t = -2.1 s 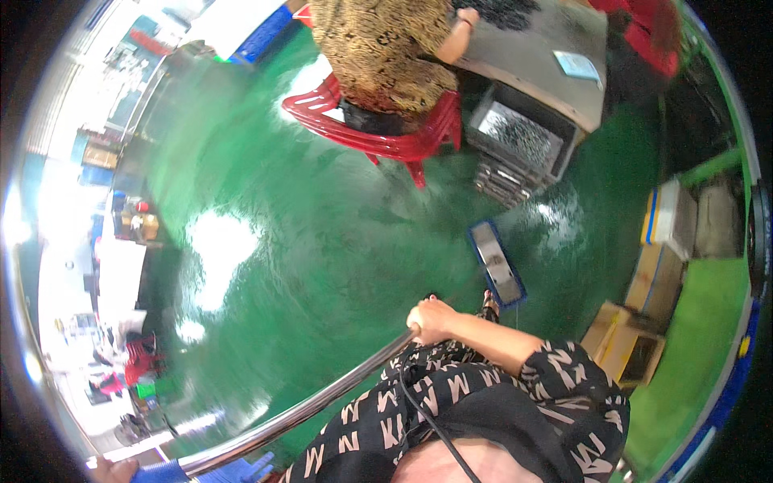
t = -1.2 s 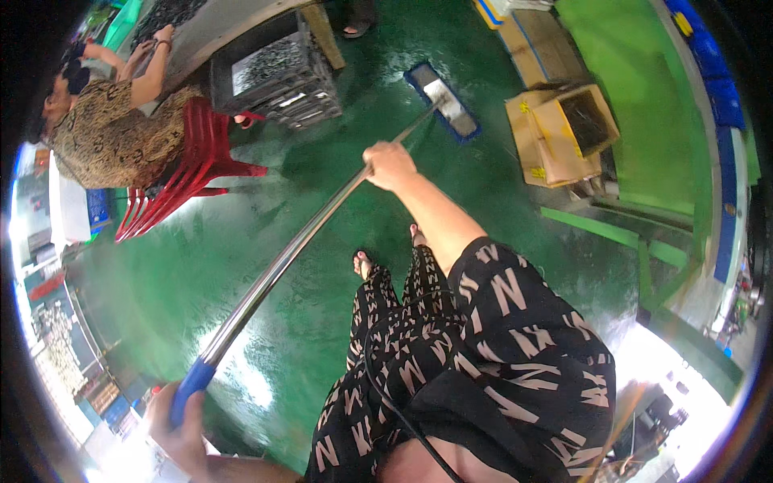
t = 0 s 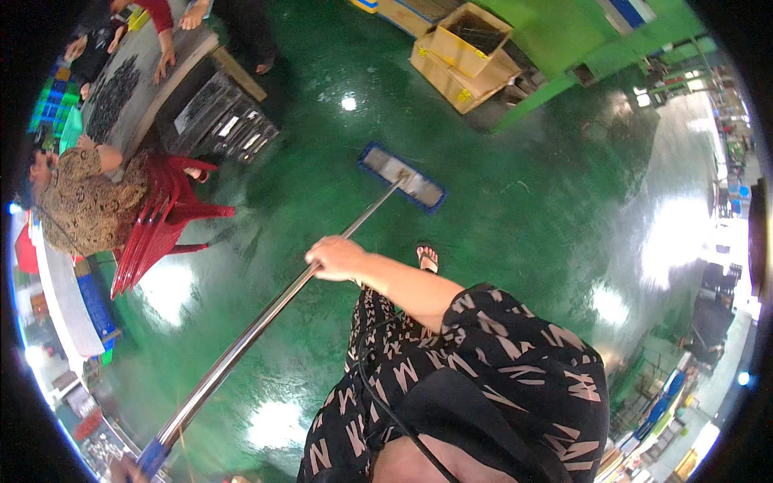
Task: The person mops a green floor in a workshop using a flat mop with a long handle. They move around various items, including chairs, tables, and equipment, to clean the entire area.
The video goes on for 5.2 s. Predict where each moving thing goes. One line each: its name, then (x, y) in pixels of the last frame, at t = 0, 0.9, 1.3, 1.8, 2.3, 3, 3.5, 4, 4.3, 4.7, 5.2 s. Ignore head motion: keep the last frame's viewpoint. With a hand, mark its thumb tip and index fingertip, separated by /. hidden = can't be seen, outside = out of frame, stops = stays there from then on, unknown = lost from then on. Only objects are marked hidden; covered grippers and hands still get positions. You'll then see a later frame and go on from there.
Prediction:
flat mop with metal handle and blue head: (316, 266) (572, 190) (557, 222) (490, 371) (548, 367) (615, 350) (668, 338) (666, 314) (653, 304) (651, 311) (667, 321)
right hand: (319, 274)/(318, 266) (538, 196)/(551, 173) (534, 219)/(542, 188) (454, 306)/(447, 306) (504, 320)/(505, 313) (574, 328)/(573, 326) (630, 326)/(627, 326) (625, 310)/(622, 310) (608, 301)/(607, 304) (618, 297)/(614, 304) (664, 301)/(661, 304)

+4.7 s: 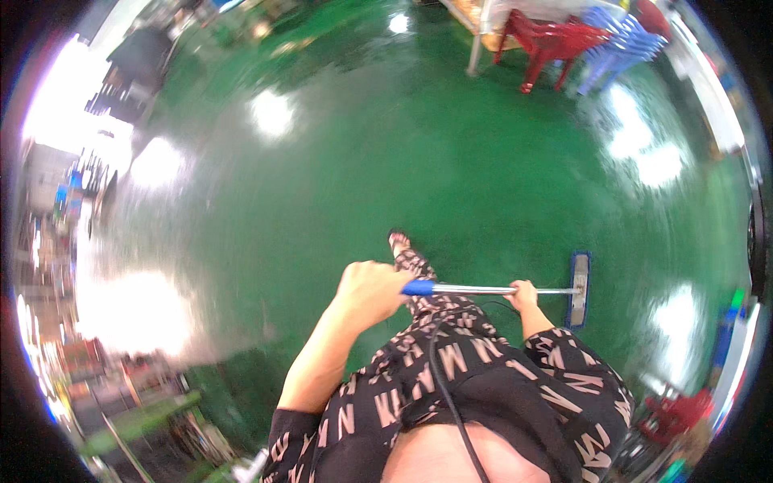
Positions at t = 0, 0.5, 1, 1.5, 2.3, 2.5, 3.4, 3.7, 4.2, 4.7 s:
flat mop with metal handle and blue head: (498, 290) (404, 205) (391, 200) (554, 262) (328, 260) (365, 272) (352, 265) (262, 212) (242, 221) (208, 285)
left hand: (405, 302)/(404, 283) (205, 170)/(216, 156) (219, 157)/(228, 152) (474, 248)/(482, 246) (215, 197)/(228, 193) (235, 201)/(248, 194) (263, 188)/(280, 185) (144, 114)/(153, 108) (118, 151)/(126, 140) (101, 191)/(108, 184)
right hand: (503, 299)/(510, 289) (364, 225)/(371, 219) (351, 178)/(358, 178) (365, 348)/(364, 350) (304, 327)/(309, 332) (301, 335)/(303, 339) (286, 295)/(304, 307) (244, 193)/(261, 186) (267, 211)/(268, 213) (216, 273)/(222, 276)

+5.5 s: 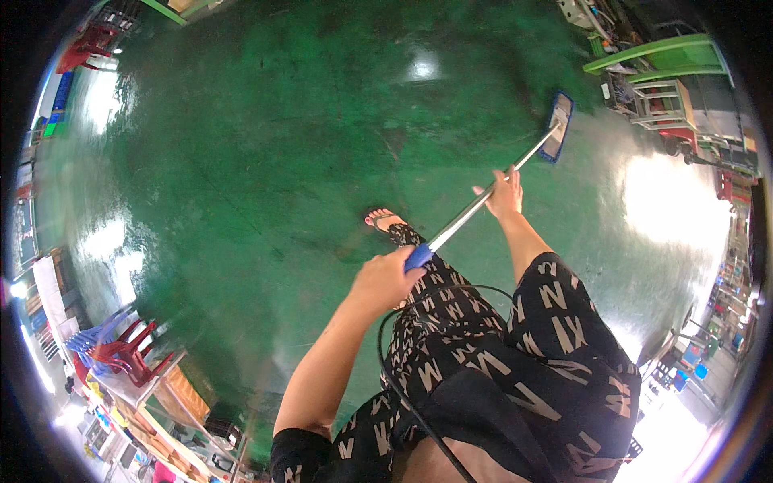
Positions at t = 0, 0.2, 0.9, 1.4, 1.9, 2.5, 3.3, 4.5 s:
flat mop with metal handle and blue head: (478, 202) (405, 281) (513, 222) (636, 168) (626, 228) (369, 445) (300, 437) (354, 466)
left hand: (413, 276)/(406, 256) (318, 394)/(307, 367) (395, 387)/(385, 354) (601, 187)/(595, 175) (564, 316)/(571, 276) outside outside outside
right hand: (473, 194)/(493, 174) (405, 270)/(412, 260) (466, 252)/(465, 235) (553, 310)/(553, 310) (554, 234)/(580, 201) (364, 401)/(346, 392) (292, 376)/(290, 377) (359, 434)/(355, 434)

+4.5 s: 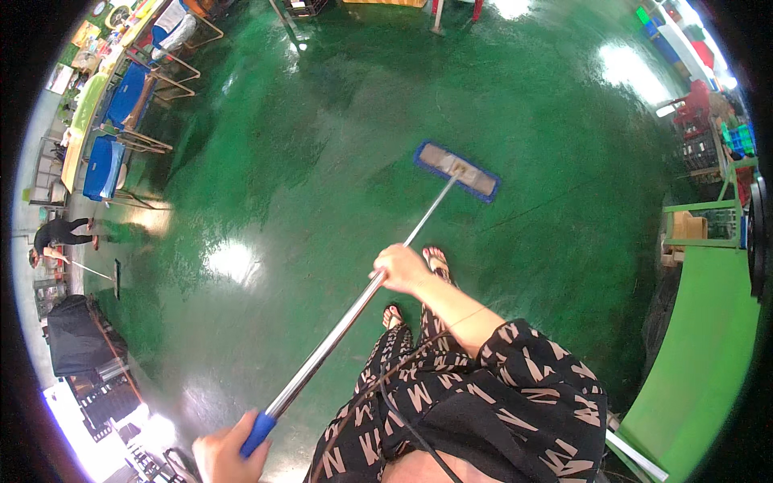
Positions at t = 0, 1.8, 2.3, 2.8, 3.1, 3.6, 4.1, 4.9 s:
flat mop with metal handle and blue head: (379, 279) (417, 124) (310, 247) (275, 339) (282, 248) (308, 106) (207, 276) (156, 319)
left hand: (258, 440)/(250, 416) (383, 220)/(369, 195) (256, 391)/(241, 364) outside (243, 378)/(224, 355) (283, 176)/(274, 162) (183, 420)/(170, 401) (127, 464)/(108, 447)
right hand: (386, 275)/(387, 270) (407, 175)/(398, 149) (310, 302)/(277, 284) (305, 388)/(299, 376) (308, 254)/(307, 247) (328, 152)/(312, 117) (223, 311)/(198, 309) (182, 360)/(177, 355)

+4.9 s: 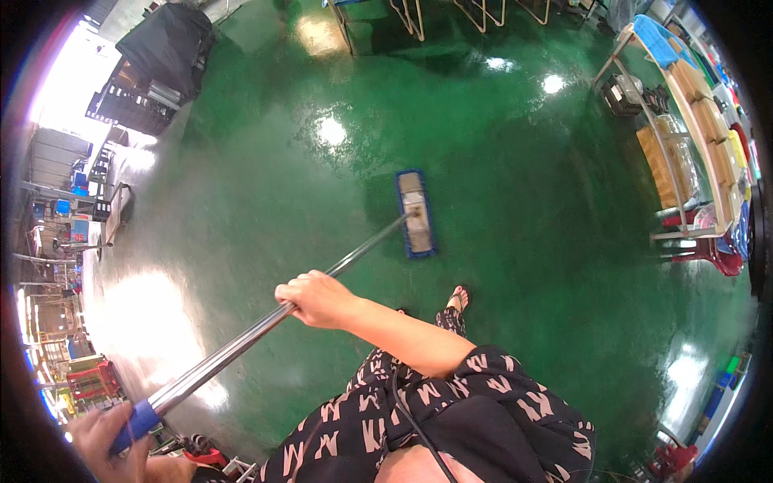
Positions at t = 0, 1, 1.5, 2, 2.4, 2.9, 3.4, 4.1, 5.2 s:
flat mop with metal handle and blue head: (326, 277) (250, 195) (248, 192) (344, 311) (343, 427) (237, 304) (188, 255) (240, 454) (177, 317)
left hand: (150, 438)/(127, 410) (118, 238)/(118, 217) unknown
right hand: (291, 310)/(292, 302) (261, 204)/(264, 192) (213, 197)/(218, 198) (344, 307)/(349, 324) (373, 416)/(380, 419) (259, 288)/(264, 286) (203, 238)/(206, 240) (262, 435)/(264, 438) (172, 282)/(178, 283)

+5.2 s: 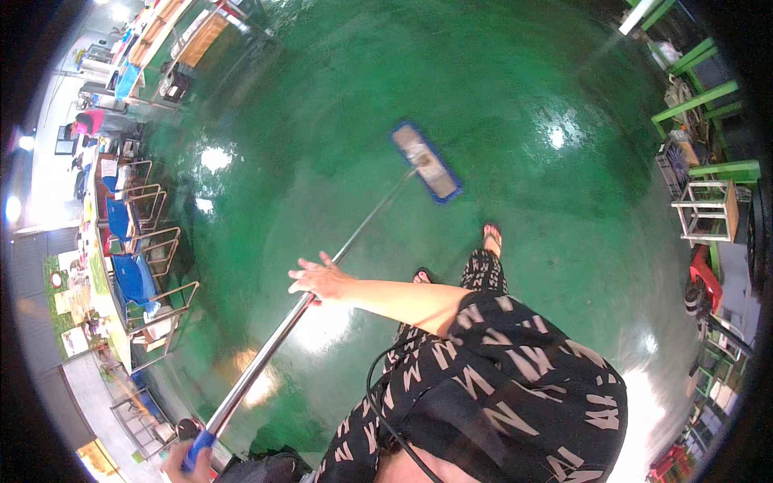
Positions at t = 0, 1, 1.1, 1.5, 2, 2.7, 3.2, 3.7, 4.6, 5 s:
flat mop with metal handle and blue head: (331, 263) (613, 242) (634, 243) (668, 252) (534, 316) (642, 298) (606, 335) (518, 373) (668, 366) (566, 391)
left hand: (202, 452)/(194, 448) (517, 293)/(499, 284) (579, 272)/(563, 261) (624, 279)/(616, 272) (388, 415)/(383, 402) (575, 352)/(568, 339) (509, 409)/(510, 397) outside/(373, 477) (622, 402)/(626, 391) (464, 478)/(462, 469)
right hand: (308, 307)/(300, 288) (591, 258)/(596, 243) (616, 283)/(622, 274) (543, 403)/(544, 401) (563, 347)/(566, 341) (594, 384)/(593, 383) (575, 419)/(572, 419) (579, 420)/(577, 419) (584, 438)/(583, 436) (583, 441)/(582, 439)

